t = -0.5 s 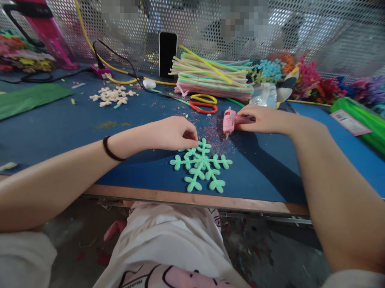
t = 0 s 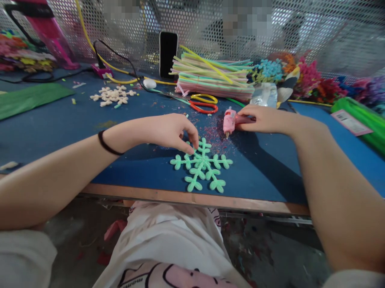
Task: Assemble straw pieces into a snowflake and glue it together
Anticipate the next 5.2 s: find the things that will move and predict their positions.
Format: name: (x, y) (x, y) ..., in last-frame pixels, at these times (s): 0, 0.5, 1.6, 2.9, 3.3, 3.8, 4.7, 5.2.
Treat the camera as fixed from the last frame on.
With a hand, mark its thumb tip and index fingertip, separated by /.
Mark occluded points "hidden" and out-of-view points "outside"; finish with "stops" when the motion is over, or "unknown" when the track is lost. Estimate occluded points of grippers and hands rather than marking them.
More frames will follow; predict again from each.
pink hot glue gun: hidden (232, 117) (219, 118) (221, 118) (220, 117) (221, 119) stops
left hand: (194, 153)/(195, 151) (197, 142)/(196, 143) (189, 122)/(186, 125) (188, 125)/(186, 128) (188, 127)/(185, 130) stops

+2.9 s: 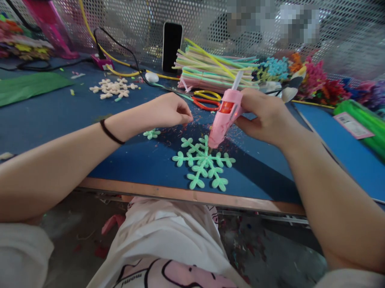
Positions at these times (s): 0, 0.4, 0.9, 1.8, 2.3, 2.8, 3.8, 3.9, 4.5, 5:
pink hot glue gun: (226, 115) (225, 115) (226, 116) (225, 116) (228, 117) (227, 119) (227, 117) (227, 117) (227, 115) (219, 109)
right hand: (233, 115)/(230, 116) (234, 116)/(231, 117) (234, 116)/(227, 116) (234, 114)/(231, 116) (232, 119)/(231, 116) (235, 118)/(230, 117) (236, 115)/(232, 117) (236, 115)/(232, 117) (235, 115)/(231, 114) (222, 124)/(231, 116)

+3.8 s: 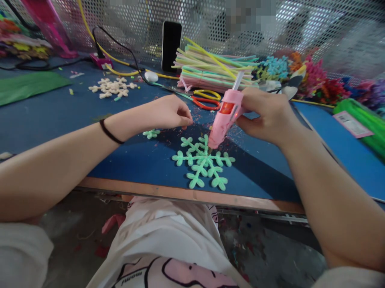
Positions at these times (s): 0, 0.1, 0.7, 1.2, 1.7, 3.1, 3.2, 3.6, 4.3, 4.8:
pink hot glue gun: (226, 116) (226, 116) (226, 114) (218, 108) (234, 107) (235, 111) stops
small green pipe-cleaner star: (152, 134) (152, 134) (152, 134) (152, 134) (154, 132) (214, 129) (212, 138) (209, 139) (211, 143) (212, 142)
left hand: (191, 125)/(187, 128) (190, 125)/(187, 128) (190, 125)/(187, 128) (189, 119)/(184, 124) (152, 136)/(153, 129) (208, 130)/(204, 130) (208, 137)/(205, 134) (208, 144)/(211, 132) (211, 139)/(206, 139) (212, 138)/(205, 142)
right hand: (235, 114)/(231, 116) (235, 114)/(232, 116) (235, 114)/(231, 113) (222, 123)/(231, 115) (235, 120)/(247, 119) (217, 133)/(215, 132) (220, 139)/(215, 140) (221, 149)/(210, 146) (211, 139)/(214, 139) (214, 136)/(214, 137)

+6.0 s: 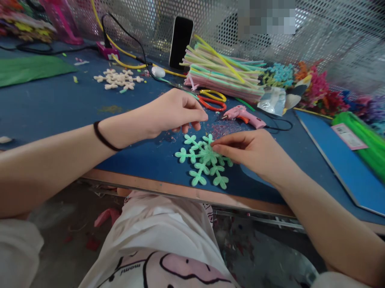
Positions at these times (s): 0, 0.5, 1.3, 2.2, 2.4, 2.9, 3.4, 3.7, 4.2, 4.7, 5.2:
left hand: (207, 119)/(202, 125) (208, 118)/(203, 125) (194, 152)/(197, 157) (195, 150)/(197, 154) (198, 153)/(199, 155) (199, 151)/(198, 153) (193, 161)/(195, 156) (192, 155)/(194, 158) stops
right hand: (212, 148)/(210, 147) (230, 148)/(211, 155) (227, 154)/(207, 160) (223, 156)/(208, 156) (222, 159)/(216, 159) (219, 159)/(214, 160) (217, 162)/(212, 159) (216, 160)/(208, 156) (214, 160)/(204, 155) (210, 161)/(202, 156) (210, 161)/(202, 161)

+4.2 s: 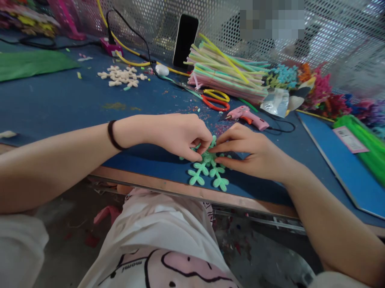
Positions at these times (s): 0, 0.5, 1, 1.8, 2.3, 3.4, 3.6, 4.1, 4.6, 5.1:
left hand: (195, 154)/(196, 157) (196, 155)/(197, 158) (197, 155)/(197, 157) (198, 156)/(197, 158) (195, 151)/(200, 151) (200, 155)/(209, 158) (199, 158)/(211, 160) (202, 161)/(210, 169) (199, 160)/(205, 164) (200, 160)/(206, 162)
right hand: (218, 160)/(208, 154) (214, 160)/(206, 156) (214, 160)/(207, 161) (219, 164)/(205, 163) (222, 161)/(207, 162) (238, 138)/(223, 139) (236, 137)/(227, 146) (226, 154)/(233, 164) (220, 163)/(217, 163) (217, 164)/(214, 164)

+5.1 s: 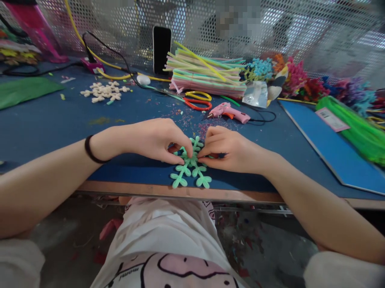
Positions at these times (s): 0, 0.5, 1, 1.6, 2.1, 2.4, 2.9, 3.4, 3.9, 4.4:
large green pipe-cleaner snowflake: (192, 161) (191, 161) (190, 162) (189, 161) (190, 162) (190, 161) (185, 160) stops
small green pipe-cleaner star: (192, 158) (191, 158) (190, 158) (189, 158) (189, 159) (188, 158) (184, 156) (183, 156) (183, 159) (183, 159)
left hand: (183, 160)/(189, 162) (183, 160)/(190, 161) (184, 160)/(184, 163) (183, 159)/(188, 157) (183, 160)/(184, 160) (182, 156)/(183, 157) (178, 116)/(181, 120) (174, 132)/(180, 137) (170, 158)/(182, 169) (171, 162)/(185, 173)
right hand: (200, 162)/(198, 163) (199, 161)/(197, 164) (198, 161)/(197, 164) (197, 161)/(198, 162) (195, 160)/(195, 161) (205, 156)/(189, 163) (206, 160)/(188, 164) (206, 158)/(185, 163) stops

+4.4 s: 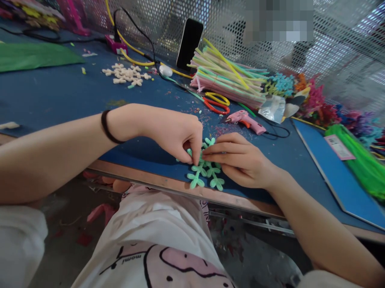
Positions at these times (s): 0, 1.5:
right hand: (223, 162)/(203, 162) (230, 159)/(214, 167)

